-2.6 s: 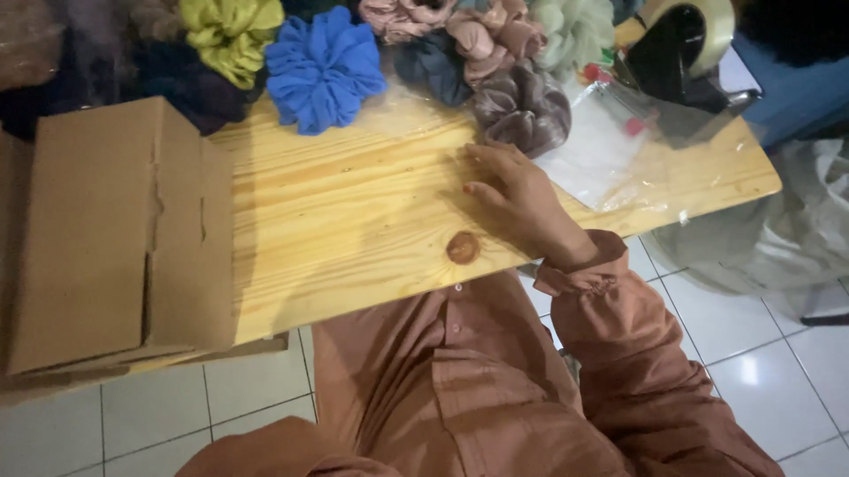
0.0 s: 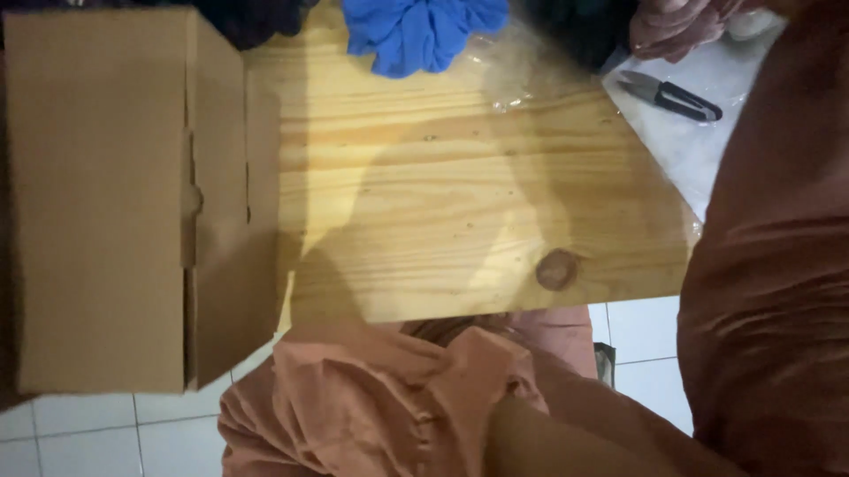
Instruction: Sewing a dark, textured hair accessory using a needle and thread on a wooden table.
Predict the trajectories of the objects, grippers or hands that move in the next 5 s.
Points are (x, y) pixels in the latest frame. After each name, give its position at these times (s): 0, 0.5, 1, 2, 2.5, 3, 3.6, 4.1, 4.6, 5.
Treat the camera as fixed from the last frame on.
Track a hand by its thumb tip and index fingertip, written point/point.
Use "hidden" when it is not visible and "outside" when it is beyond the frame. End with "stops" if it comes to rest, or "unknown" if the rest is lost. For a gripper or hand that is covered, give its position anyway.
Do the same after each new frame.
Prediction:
dark ruffled scrunchie: hidden hidden (517, 123) (500, 23) (508, 47) (496, 14) (513, 44) (494, 40) (508, 67) (505, 70)
black thread snips: (671, 98) (671, 98) (671, 98) (623, 40) (588, 54) (591, 39) (596, 21) (626, 3) (575, 62) (570, 66)
left hand: (820, 331)/(797, 304) (671, 112)/(618, 22) (502, 153)/(489, 119) (493, 39)/(489, 9) (487, 47)/(479, 13) (504, 51)/outside (528, 62)/outside (477, 56)/outside (497, 33)/outside (491, 56)/outside

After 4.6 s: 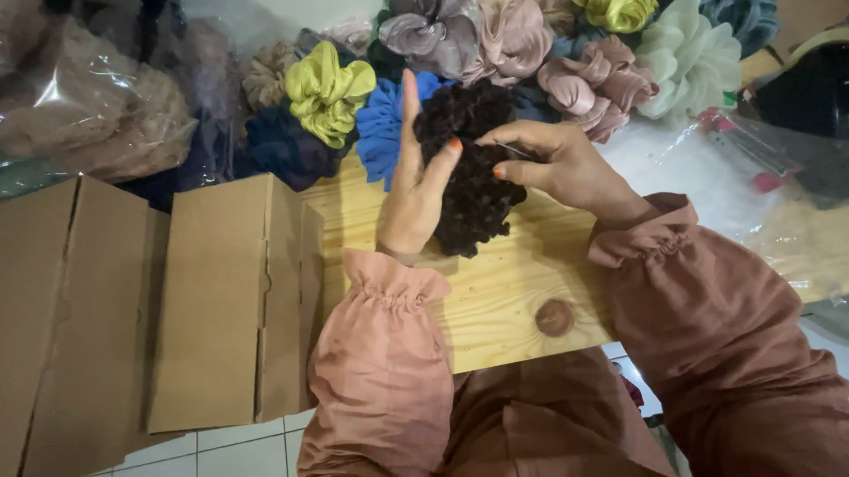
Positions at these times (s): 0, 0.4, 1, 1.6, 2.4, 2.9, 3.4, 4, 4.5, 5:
black thread snips: (517, 151) (514, 154) (508, 160) (500, 151) (504, 152) (502, 173) (511, 145) (513, 147) (510, 147) (504, 149)
left hand: (458, 145)/(404, 75) (461, 158)/(442, 92) (471, 168)/(456, 98) (463, 160)/(427, 102) (461, 152)/(440, 139) (461, 164)/(425, 102) (472, 176)/(475, 162) (475, 174)/(471, 170) (484, 163)/(462, 171) (486, 166)/(466, 168)
right hand: (493, 171)/(478, 143) (517, 142)/(477, 141) (501, 147)/(479, 155) (508, 150)/(490, 148) (516, 152)/(488, 141) (510, 170)/(479, 140) (519, 146)/(496, 156) (522, 147)/(493, 138) (521, 148)/(498, 145) (512, 148)/(495, 147)

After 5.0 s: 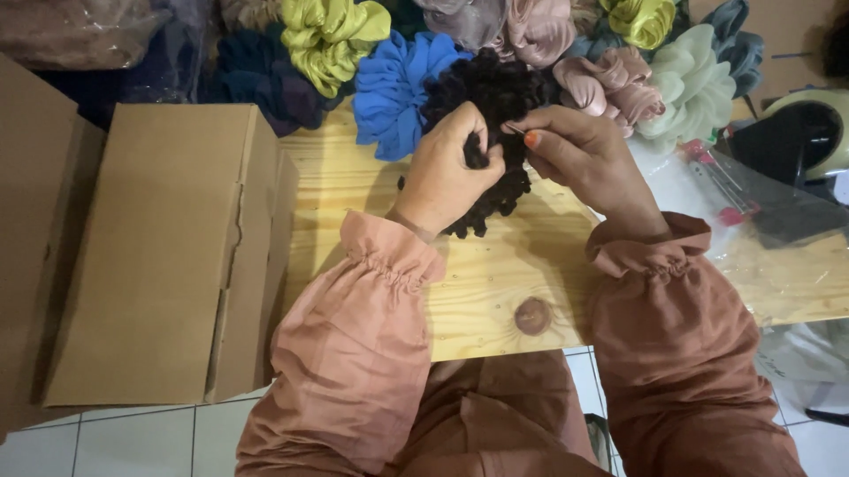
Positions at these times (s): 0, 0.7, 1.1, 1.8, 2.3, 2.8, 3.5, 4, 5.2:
black thread snips: (523, 134) (562, 125) (534, 132) (529, 125) (533, 124) (521, 135) stops
left hand: (499, 149)/(479, 147) (481, 143)/(491, 82) (490, 141)/(483, 135) (485, 138)/(468, 135) (480, 131)/(482, 104) (477, 120)/(460, 127) (461, 123)/(441, 98) (468, 123)/(450, 104) (465, 131)/(444, 118)
right hand: (530, 135)/(513, 130) (567, 119)/(536, 101) (544, 132)/(518, 111) (538, 125)/(513, 116) (544, 123)/(518, 111) (534, 135)/(511, 126) (538, 133)/(535, 81) (533, 145)/(526, 98) (536, 134)/(510, 129)

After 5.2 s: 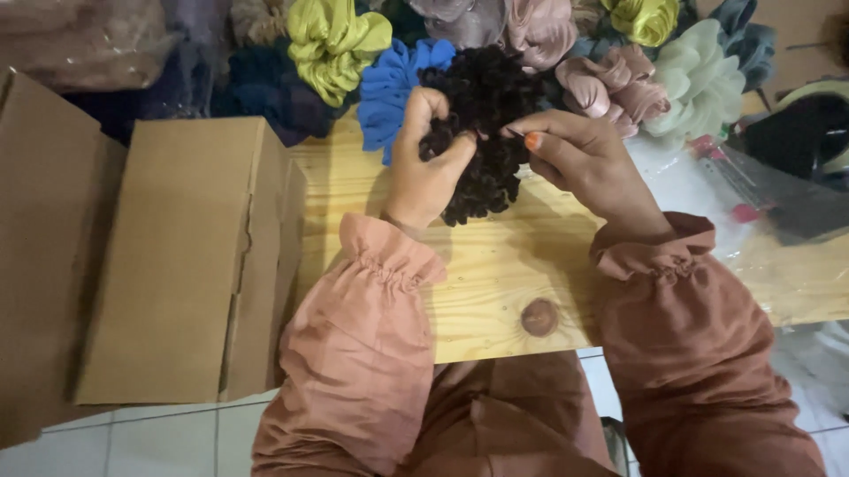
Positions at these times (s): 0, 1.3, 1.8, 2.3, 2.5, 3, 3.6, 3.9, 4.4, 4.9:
dark ruffled scrunchie: (486, 130) (487, 108) (489, 119) (489, 123) (488, 124) (481, 120) (480, 122) (479, 117) (483, 120) (487, 121)
black thread snips: (521, 135) (516, 114) (532, 120) (517, 129) (517, 130) (544, 115) (519, 131) (517, 132) (517, 130) (524, 123)
left hand: (463, 134)/(442, 122) (471, 139)/(460, 123) (471, 130)/(470, 141) (483, 147)/(460, 151) (482, 146)/(459, 147) (464, 139)/(481, 91) (484, 133)/(464, 139) (473, 132)/(459, 131) (462, 130)/(461, 89) (463, 141)/(482, 135)
right hand: (533, 135)/(508, 131) (527, 118)/(500, 105) (540, 126)/(510, 114) (529, 131)/(503, 111) (528, 133)/(502, 112) (550, 112)/(516, 93) (527, 128)/(501, 119) (525, 131)/(504, 124) (531, 129)/(506, 131) (537, 124)/(507, 117)

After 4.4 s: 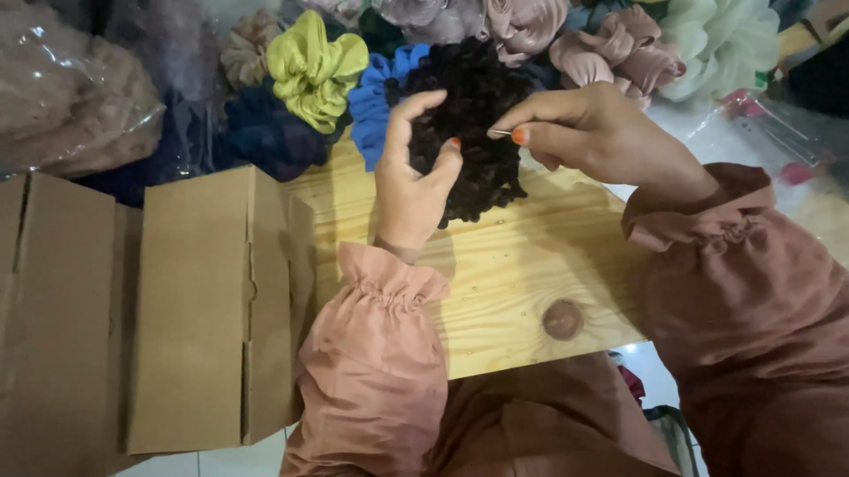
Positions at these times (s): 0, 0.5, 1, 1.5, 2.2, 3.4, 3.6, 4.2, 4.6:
black thread snips: (507, 133) (512, 125) (510, 129) (495, 158) (496, 151) (502, 140) (502, 138) (511, 129) (497, 125)
left hand: (450, 141)/(440, 101) (455, 151)/(472, 142) (443, 144)/(455, 141) (451, 147)/(450, 133) (450, 138)/(434, 135) (456, 134)/(431, 125) (449, 136)/(427, 126) (435, 139)/(421, 131) (437, 141)/(414, 125)
right hand: (520, 130)/(497, 134) (524, 125)/(494, 121) (526, 128)/(497, 125) (510, 160)/(473, 130) (508, 155)/(481, 128) (518, 139)/(492, 133) (520, 138)/(492, 130) (525, 128)/(495, 126) (510, 127)/(479, 106)

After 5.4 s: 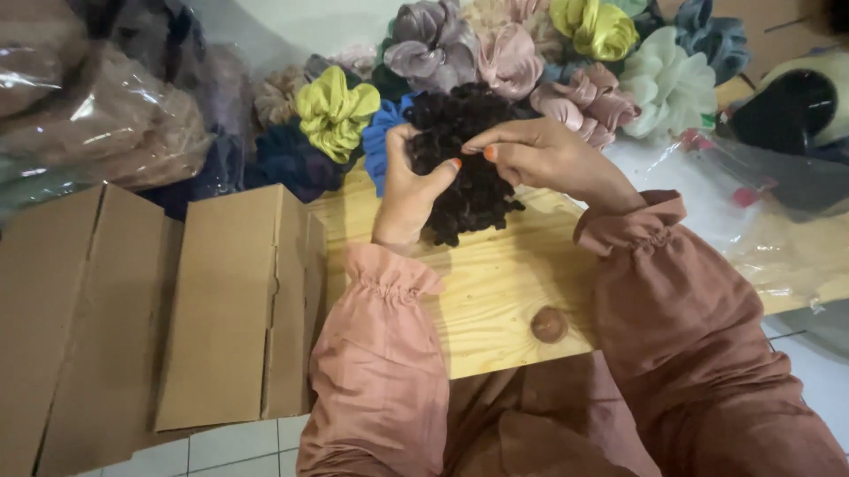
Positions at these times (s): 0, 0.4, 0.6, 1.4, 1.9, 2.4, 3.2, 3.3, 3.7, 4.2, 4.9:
black thread snips: (480, 150) (486, 139) (484, 142) (484, 145) (490, 136) (484, 141) (478, 153) (479, 153) (482, 144) (492, 134) (496, 146)
left hand: (454, 160)/(420, 133) (454, 167)/(428, 140) (462, 171)/(438, 139) (448, 160)/(433, 158) (442, 155)/(419, 138) (444, 159)/(406, 104) (457, 162)/(423, 116) (454, 163)/(419, 113) (459, 165)/(430, 120) (445, 149)/(434, 131) (450, 165)/(433, 133)
right hand: (488, 151)/(469, 144) (488, 137)/(464, 146) (489, 139)/(467, 148) (491, 143)/(470, 143) (496, 135)/(473, 118) (490, 142)/(471, 123) (484, 152)/(467, 151) (487, 152)/(468, 153) (491, 144)/(471, 130) (499, 135)/(478, 117) (506, 145)/(481, 133)

